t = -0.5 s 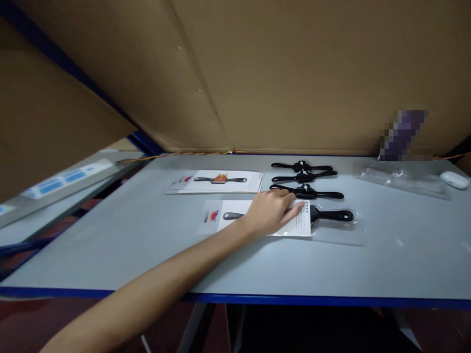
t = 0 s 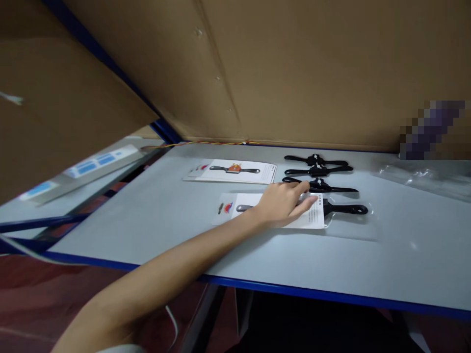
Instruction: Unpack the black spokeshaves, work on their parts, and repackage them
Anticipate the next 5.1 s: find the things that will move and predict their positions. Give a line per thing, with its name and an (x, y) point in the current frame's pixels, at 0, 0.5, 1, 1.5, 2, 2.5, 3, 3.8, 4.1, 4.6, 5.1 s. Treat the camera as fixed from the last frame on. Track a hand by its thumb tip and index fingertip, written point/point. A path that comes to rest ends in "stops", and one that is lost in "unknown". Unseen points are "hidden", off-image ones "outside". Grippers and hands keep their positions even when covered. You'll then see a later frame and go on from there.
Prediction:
white and yellow backing card: (269, 211) (263, 211) (261, 221) (267, 221) (280, 217) (299, 206) (304, 211) (321, 200) (325, 195) stops
black spokeshave: (327, 207) (327, 207) (320, 214) (331, 222) (346, 217) (365, 207) hidden hidden hidden hidden hidden
clear plastic blister shell: (336, 219) (336, 219) (326, 224) (331, 232) (347, 229) (368, 216) hidden hidden hidden hidden hidden
left hand: (313, 196)/(301, 198) (297, 204)/(301, 203) (308, 214)/(304, 204) (319, 203)/(301, 212) (301, 194)/(290, 193) (291, 183)/(288, 189) (294, 180)/(290, 189) (277, 160)/(291, 174) (279, 171)/(298, 183) (285, 184)/(314, 168) (298, 187)/(309, 175)

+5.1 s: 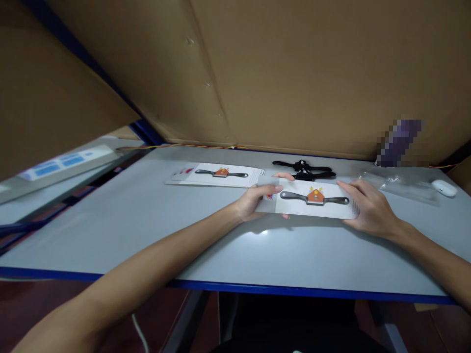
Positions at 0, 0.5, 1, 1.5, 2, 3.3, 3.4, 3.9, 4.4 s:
white and yellow backing card: (309, 198) (301, 193) (299, 191) (303, 192) (304, 193) (298, 220) (297, 222) (299, 217) (302, 213)
left hand: (285, 191)/(296, 180) (278, 188)/(280, 175) (272, 185)/(278, 172) (275, 193)/(289, 176) (287, 188)/(286, 182) (275, 207)/(274, 210) (274, 209)/(274, 213) (276, 204)/(277, 206) (256, 159)/(258, 166)
right hand: (345, 210)/(334, 181) (345, 203)/(344, 169) (343, 200)/(340, 198) (349, 205)/(350, 191) (351, 204)/(343, 183) (335, 219)/(349, 222) (335, 222)/(347, 224) (338, 216)/(349, 217) (339, 229)/(343, 236)

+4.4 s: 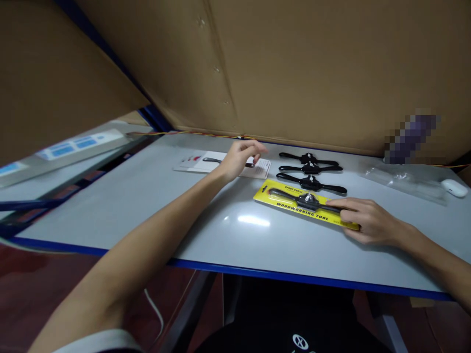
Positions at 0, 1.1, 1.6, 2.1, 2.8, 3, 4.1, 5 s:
white and yellow backing card: (306, 206) (299, 216) stops
black spokeshave: (308, 202) (302, 215) stops
clear plastic blister shell: (308, 204) (301, 216) stops
black spokeshave: (311, 183) (311, 183) (310, 184) (318, 198) (318, 192) (316, 190) (321, 189) (320, 186)
clear plastic blister shell: hidden (394, 180) (392, 173) (322, 190) (318, 190) (317, 187) stops
left hand: (263, 150)/(265, 156) (265, 159)/(268, 160) (284, 181)/(288, 179) (293, 190)/(293, 187) (290, 188)/(297, 168) (289, 189)/(297, 167) (295, 177)/(269, 183) (292, 182)/(282, 170)
right hand: (343, 223)/(346, 230) (380, 183)/(385, 167) (394, 169)/(401, 157) (330, 199)/(331, 186) (348, 199)/(333, 191) (347, 198)/(335, 191) (345, 193)/(341, 188) (346, 189)/(337, 180)

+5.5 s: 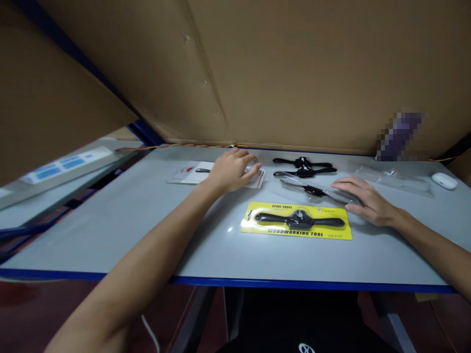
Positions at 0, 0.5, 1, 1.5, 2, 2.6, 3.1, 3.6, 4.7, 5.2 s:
black spokeshave: (313, 191) (312, 192) (320, 183) (318, 183) (317, 184) (318, 185) (313, 188) (312, 187) (322, 186) (334, 189)
clear plastic blister shell: (314, 189) (313, 190) (319, 183) (316, 183) (316, 184) (316, 185) (314, 190) (314, 189) (325, 191) (346, 200)
white and yellow backing card: (216, 175) (220, 169) (228, 172) (227, 183) (229, 181) (231, 181) (240, 185) (243, 184) (269, 182) (289, 190)
left hand: (261, 166)/(257, 165) (258, 163)/(253, 161) (266, 162)/(260, 159) (270, 174)/(263, 169) (272, 176)/(267, 171) (272, 175)/(269, 173) (282, 179)/(280, 178) (267, 168)/(263, 170) (262, 171)/(252, 174) (279, 178)/(269, 182)
right hand: (342, 206)/(328, 187) (339, 213)/(326, 185) (345, 200)/(335, 175) (343, 200)/(332, 177) (342, 200)/(331, 180) (342, 201)/(331, 184) (338, 205)/(328, 189) (338, 204)/(329, 188) (341, 202)/(333, 184) (339, 206)/(328, 188)

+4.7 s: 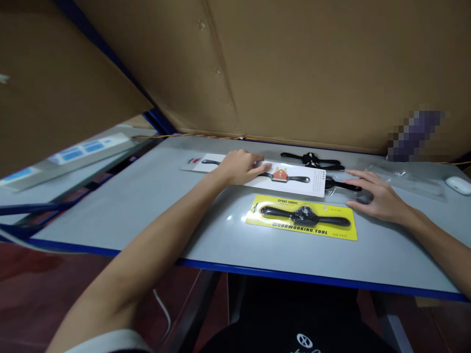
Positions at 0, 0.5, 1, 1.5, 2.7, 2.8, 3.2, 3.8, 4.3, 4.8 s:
black spokeshave: (329, 183) (341, 187) (354, 191) hidden hidden hidden (316, 177) (312, 190) stops
clear plastic blister shell: (331, 188) (354, 199) (358, 195) hidden hidden hidden (316, 177) (312, 191) stops
white and yellow backing card: (276, 176) (295, 185) (300, 182) (314, 184) (318, 184) (319, 184) (314, 181) (311, 191) stops
clear plastic blister shell: hidden hidden hidden hidden hidden hidden hidden (404, 181) (399, 177) (394, 159)
left hand: (270, 165)/(259, 168) (286, 172)/(276, 177) (274, 165)/(264, 173) (284, 174)/(281, 167) (285, 180)/(280, 177) (285, 180)/(279, 177) (277, 178)/(276, 173) (270, 167)/(268, 171) (278, 177)/(293, 179) (285, 181)/(296, 182)
right hand: (348, 200)/(340, 182) (345, 204)/(335, 186) (348, 202)/(343, 173) (347, 202)/(344, 171) (345, 199)/(343, 169) (345, 198)/(345, 167) (356, 189)/(347, 189) (372, 176)/(368, 164) (393, 172)/(400, 160) (393, 163)/(402, 154)

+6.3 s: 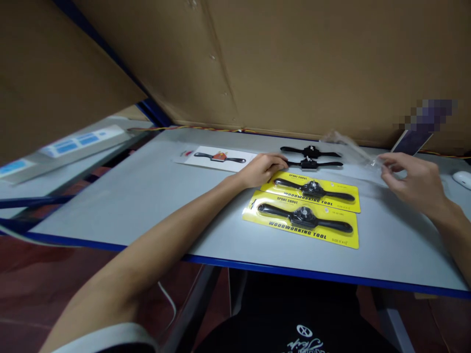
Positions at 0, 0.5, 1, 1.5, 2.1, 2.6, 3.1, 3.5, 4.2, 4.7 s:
black spokeshave: (309, 164) (308, 164) (309, 164) (323, 178) (323, 171) (324, 164) (331, 166) stops
clear plastic blister shell: (361, 157) (371, 144) (365, 144) (319, 169) (319, 162) (325, 158) (329, 163) stops
white and yellow backing card: (217, 158) (217, 158) (217, 158) (217, 158) (217, 158) (217, 158) (217, 158) (217, 158) (221, 158) (216, 148)
left hand: (283, 165)/(288, 171) (279, 165)/(283, 164) (280, 161)/(290, 161) (289, 170)/(309, 172) (296, 164)/(305, 163) (297, 157)/(292, 130) (296, 157)/(293, 156) (294, 160)/(290, 152) (251, 152)/(249, 151) (250, 136)/(248, 138)
right hand: (384, 170)/(375, 160) (389, 164)/(389, 160) (391, 161)/(381, 152) (341, 188)/(334, 167) (352, 182)/(339, 176) (356, 182)/(349, 179) (357, 174)/(359, 171) (358, 169)/(361, 166) (358, 170)/(361, 158) (355, 174)/(361, 162)

